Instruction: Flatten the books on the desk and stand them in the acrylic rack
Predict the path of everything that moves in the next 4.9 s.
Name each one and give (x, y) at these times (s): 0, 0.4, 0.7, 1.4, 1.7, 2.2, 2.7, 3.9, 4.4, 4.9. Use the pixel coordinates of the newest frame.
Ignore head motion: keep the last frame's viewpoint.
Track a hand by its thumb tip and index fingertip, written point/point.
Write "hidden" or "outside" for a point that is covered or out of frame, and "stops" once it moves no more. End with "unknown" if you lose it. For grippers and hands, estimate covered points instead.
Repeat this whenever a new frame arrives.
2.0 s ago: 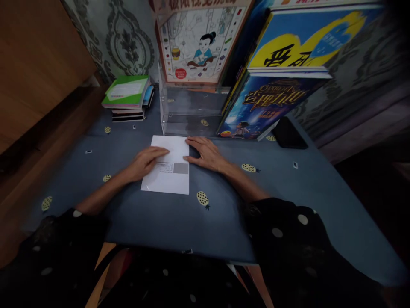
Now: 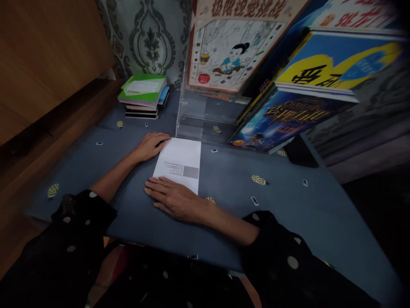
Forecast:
thin white booklet: (177, 168) (177, 168) (182, 171) (196, 203) (204, 212) (216, 223) (226, 156) (190, 171) (195, 166) (195, 166)
left hand: (164, 143)/(171, 139) (165, 145)/(172, 140) (167, 149)/(175, 145) (177, 169)/(187, 166) (178, 173)/(193, 171) (179, 174)/(195, 174) (179, 167)/(189, 165) (170, 155)/(175, 148) (172, 154)/(176, 146) (174, 151)/(178, 143)
right hand: (153, 204)/(144, 190) (157, 209)/(148, 194) (173, 225)/(169, 195) (208, 253)/(190, 230) (222, 256)/(204, 238) (249, 256)/(236, 236) (236, 172)/(235, 165) (200, 170)/(201, 158) (191, 207)/(190, 170) (190, 198)/(191, 165)

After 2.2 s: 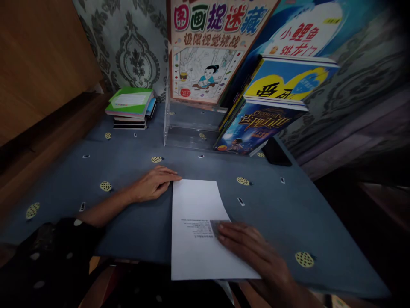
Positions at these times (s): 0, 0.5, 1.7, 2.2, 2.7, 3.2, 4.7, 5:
thin white booklet: (204, 226) (208, 162) (176, 178) (177, 173) stops
left hand: (167, 181)/(183, 180) (167, 174)/(177, 171) (159, 163)/(163, 156) (160, 162)/(164, 154) (162, 159)/(166, 151) (166, 157)/(170, 150) (186, 156)/(198, 153) (186, 160)/(200, 160)
right hand: (236, 255)/(221, 237) (217, 175)/(217, 169) (188, 176)/(188, 164) (180, 214)/(179, 177) (179, 204)/(179, 172) (179, 205)/(179, 173) (184, 207)/(183, 177) (184, 206)/(183, 177)

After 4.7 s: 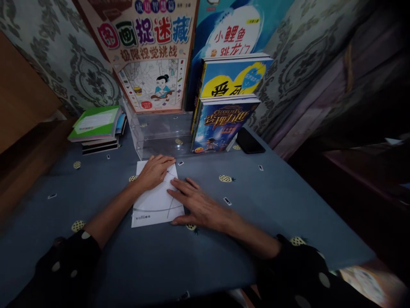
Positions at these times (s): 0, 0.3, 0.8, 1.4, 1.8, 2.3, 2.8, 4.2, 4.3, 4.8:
left hand: (165, 168)/(177, 162) (166, 173)/(180, 168) (166, 187)/(180, 185) (167, 209)/(184, 213) (163, 217)/(185, 216) (157, 233)/(178, 218) (122, 250)/(141, 226) (120, 249)/(143, 226) (120, 250)/(143, 225) (122, 242)/(143, 224)
right hand: (171, 226)/(165, 192) (171, 225)/(165, 192) (171, 225)/(168, 176) (176, 222)/(167, 181) (181, 221)/(168, 186) (182, 220)/(169, 184) (179, 221)/(165, 193) (139, 179)/(132, 170) (140, 178)/(132, 170) (141, 206)/(135, 187)

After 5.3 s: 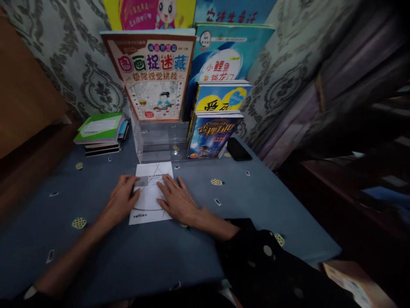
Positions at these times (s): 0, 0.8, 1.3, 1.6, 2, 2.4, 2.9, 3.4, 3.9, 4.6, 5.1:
thin white booklet: (153, 192) (159, 195) (157, 196) (158, 195) (157, 193) (155, 192) (155, 193) (155, 190) (156, 181) (149, 180) (154, 177)
left hand: (138, 189)/(141, 181) (144, 181)/(144, 180) (141, 180)/(142, 179) (140, 179)/(142, 178) (139, 178)/(140, 178) (138, 177)/(138, 177) (138, 176)/(139, 175) (137, 179)/(139, 175) (137, 183)/(143, 176) (129, 186)/(130, 185) (134, 185)/(133, 189)
right hand: (156, 200)/(157, 184) (164, 197)/(160, 184) (175, 185)/(172, 169) (173, 180)/(171, 171) (173, 177)/(172, 172) (173, 179)/(172, 173) (174, 179)/(170, 176) (177, 175)/(174, 173) (178, 173)/(176, 168) (176, 183)/(173, 180) (179, 181)/(174, 178)

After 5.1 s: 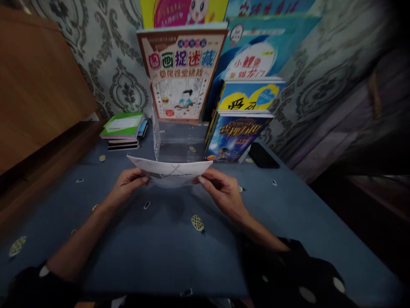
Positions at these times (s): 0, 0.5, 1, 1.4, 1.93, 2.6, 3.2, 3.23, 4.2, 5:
thin white booklet: (171, 172) (174, 169) (172, 171) (170, 174) (175, 200) (174, 213) stops
left hand: (150, 178)/(149, 182) (154, 176)/(153, 182) (156, 178)/(156, 182) (154, 178)/(153, 183) (155, 195)/(165, 191) (145, 209)/(164, 197) (157, 193)/(164, 183) (158, 193)/(165, 183) (185, 190)/(197, 187) (156, 191)/(166, 182)
right hand: (198, 177)/(191, 175) (200, 174)/(191, 172) (198, 178)/(189, 177) (198, 179)/(189, 181) (198, 194)/(189, 191) (197, 208)/(187, 206) (198, 208)/(187, 207) (198, 209)/(187, 207) (199, 212)/(187, 206) (190, 211)/(183, 203)

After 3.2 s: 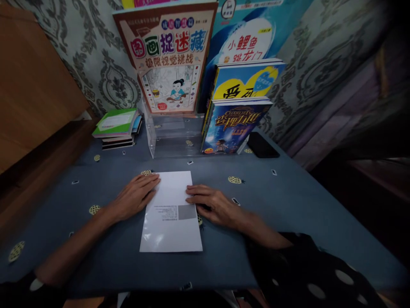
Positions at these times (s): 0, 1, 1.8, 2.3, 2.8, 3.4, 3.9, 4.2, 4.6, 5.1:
left hand: (154, 191)/(162, 180) (182, 187)/(195, 182) (152, 189)/(162, 179) (144, 200)/(156, 192) (147, 215)/(161, 206) (180, 216)/(197, 211) (179, 221)/(198, 218) (179, 221)/(196, 218) (181, 226)/(193, 226) (178, 269)/(199, 264)
right hand: (195, 204)/(185, 203) (197, 207)/(184, 202) (187, 207)/(180, 200) (186, 208)/(178, 196) (186, 208)/(179, 196) (195, 198)/(181, 185) (192, 186)/(181, 180) (198, 201)/(184, 191) (208, 242)/(188, 227) (208, 249)/(191, 239)

